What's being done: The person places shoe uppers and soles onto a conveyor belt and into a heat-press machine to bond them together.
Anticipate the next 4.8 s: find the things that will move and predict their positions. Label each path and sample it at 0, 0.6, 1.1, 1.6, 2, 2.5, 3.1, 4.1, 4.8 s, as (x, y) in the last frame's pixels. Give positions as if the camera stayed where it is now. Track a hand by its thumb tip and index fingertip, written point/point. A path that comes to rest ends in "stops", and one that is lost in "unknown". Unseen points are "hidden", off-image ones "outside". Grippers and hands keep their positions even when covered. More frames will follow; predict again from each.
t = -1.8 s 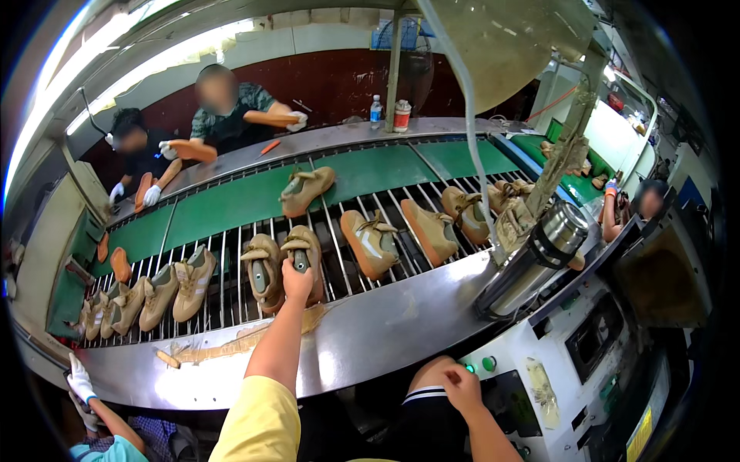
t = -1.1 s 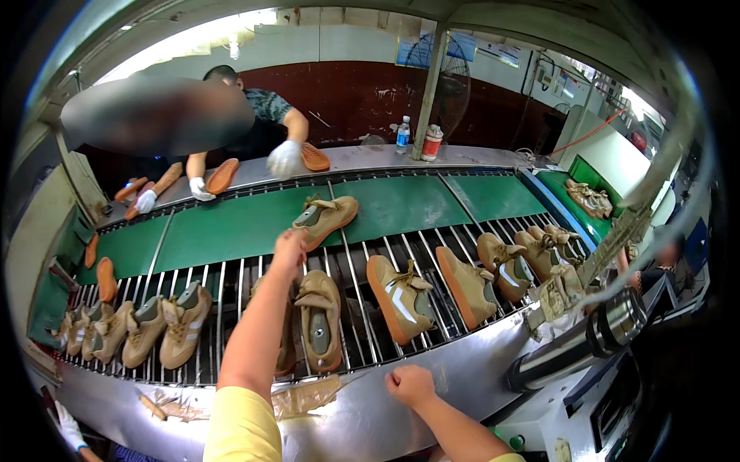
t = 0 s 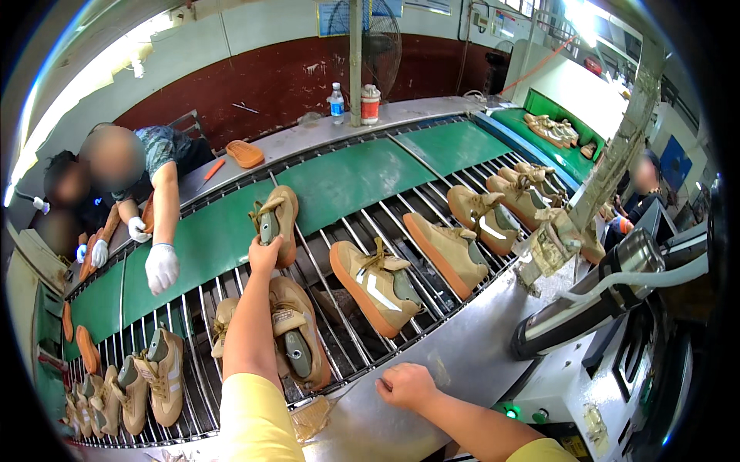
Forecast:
tan sneaker with orange sole: (277, 224) (306, 271) outside outside outside outside (645, 340) (648, 349) (648, 349)
left hand: (282, 238)/(262, 236) (267, 303)/(274, 300) outside outside outside outside/(397, 457) (348, 455)/(349, 455) (494, 402)/(493, 390) (516, 456)/(522, 449)
right hand: (380, 382)/(393, 385) (367, 374)/(378, 377) outside outside outside outside (647, 320)/(663, 316) unknown

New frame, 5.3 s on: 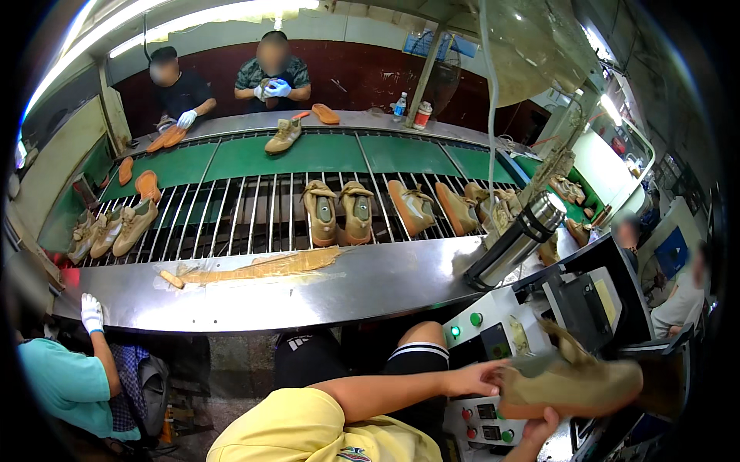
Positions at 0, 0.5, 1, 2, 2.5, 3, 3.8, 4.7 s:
tan sneaker with orange sole: (569, 386) (310, 237) (290, 210) (290, 211) (297, 212) stops
left hand: (494, 393)/(511, 363) (286, 268)/(294, 260) (296, 235)/(279, 222) (290, 240)/(267, 226) (300, 243)/(279, 236) (302, 244)/(282, 235) (301, 246)/(284, 238) (303, 247)/(283, 243)
right hand: (547, 412)/(558, 389) (420, 338)/(433, 314) (400, 344)/(416, 327) (389, 338)/(408, 321) (412, 337)/(422, 334) (411, 334)/(420, 330) (417, 331)/(424, 330) (417, 332)/(427, 330)

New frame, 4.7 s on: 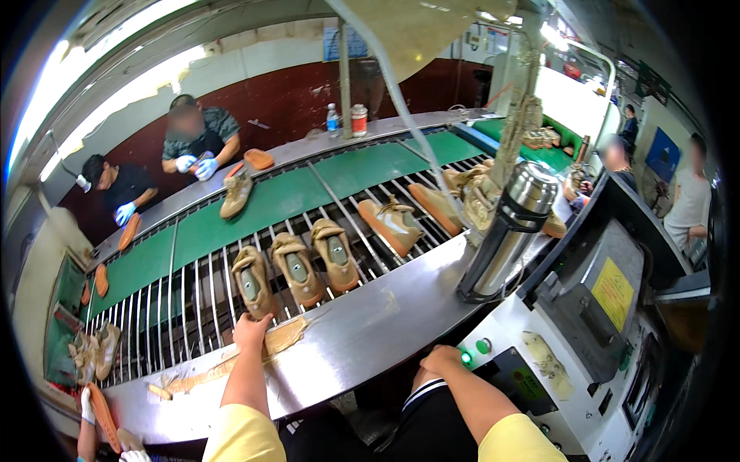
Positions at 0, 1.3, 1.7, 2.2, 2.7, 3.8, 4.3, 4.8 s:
tan sneaker with orange sole: hidden (596, 298) (596, 298) (596, 298) (598, 295) (302, 386) (197, 308) (222, 294)
left hand: (271, 317)/(252, 318) (268, 319)/(255, 326) (267, 320)/(254, 327) (261, 322)/(249, 332) (261, 320)/(252, 330) (259, 418)/(293, 382) (185, 323)/(182, 314) (235, 312)/(218, 311)
right hand: (424, 361)/(435, 353) (424, 363)/(435, 355) (423, 364)/(434, 356) (517, 345)/(522, 335) (594, 288)/(622, 285) (350, 420)/(350, 378) (370, 389)/(371, 381) (425, 388)/(430, 378)

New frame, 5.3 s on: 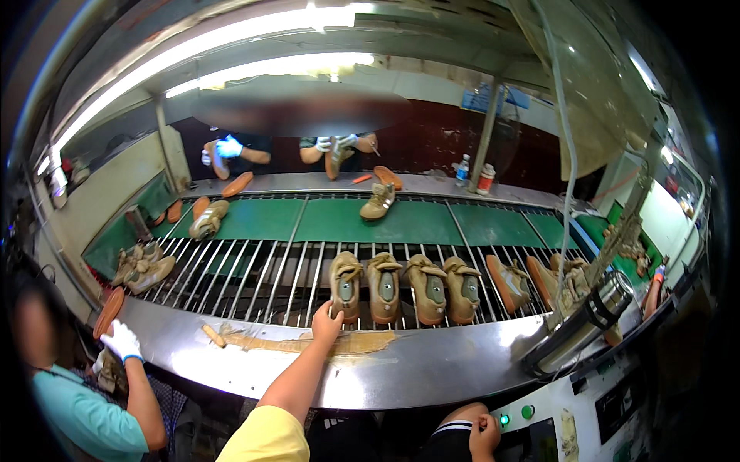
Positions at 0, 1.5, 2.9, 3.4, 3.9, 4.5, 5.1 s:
left hand: (343, 314)/(331, 301) (272, 349)/(260, 339) (259, 348)/(248, 339) (257, 347)/(246, 338) (254, 348)/(244, 339) (250, 347)/(243, 341) (247, 347)/(240, 342)
right hand: (476, 423)/(481, 420) (486, 360)/(492, 360) (480, 361)/(484, 362) (478, 362)/(483, 362) (477, 362)/(481, 363) stops

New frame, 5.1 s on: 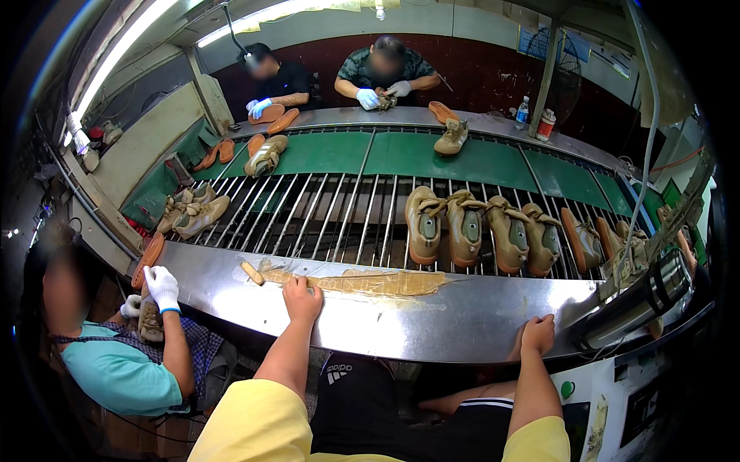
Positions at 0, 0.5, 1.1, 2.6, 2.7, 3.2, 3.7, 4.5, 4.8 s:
left hand: (315, 288)/(307, 282) (312, 287)/(303, 279) (306, 287)/(301, 282) (299, 286)/(297, 278) (297, 286)/(295, 277) (294, 285)/(294, 281) stops

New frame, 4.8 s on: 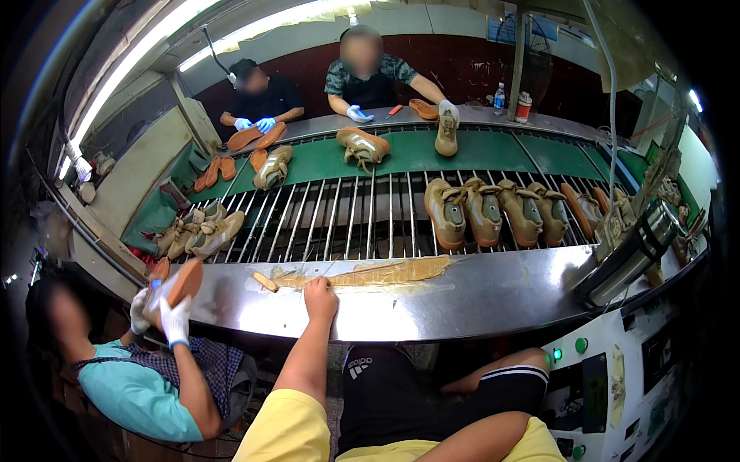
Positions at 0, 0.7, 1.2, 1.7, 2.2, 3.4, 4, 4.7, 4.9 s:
tan sneaker with white stripes: (273, 166) (273, 166) (273, 166) (273, 166) (273, 166) (287, 195) (300, 206) (457, 306) (546, 372)
left hand: (327, 287)/(328, 285) (324, 288)/(325, 285) (324, 288)/(325, 285) (325, 288)/(326, 284) (281, 242)/(278, 235) (283, 214)/(285, 191) (299, 207)/(289, 198) (447, 318)/(445, 295) (461, 330)/(461, 324)
right hand: outside outside outside (351, 333)/(354, 332) (394, 298)/(401, 301) (388, 303)/(393, 306) (384, 301)/(390, 304) (456, 310)/(438, 295) (532, 389)/(527, 368)

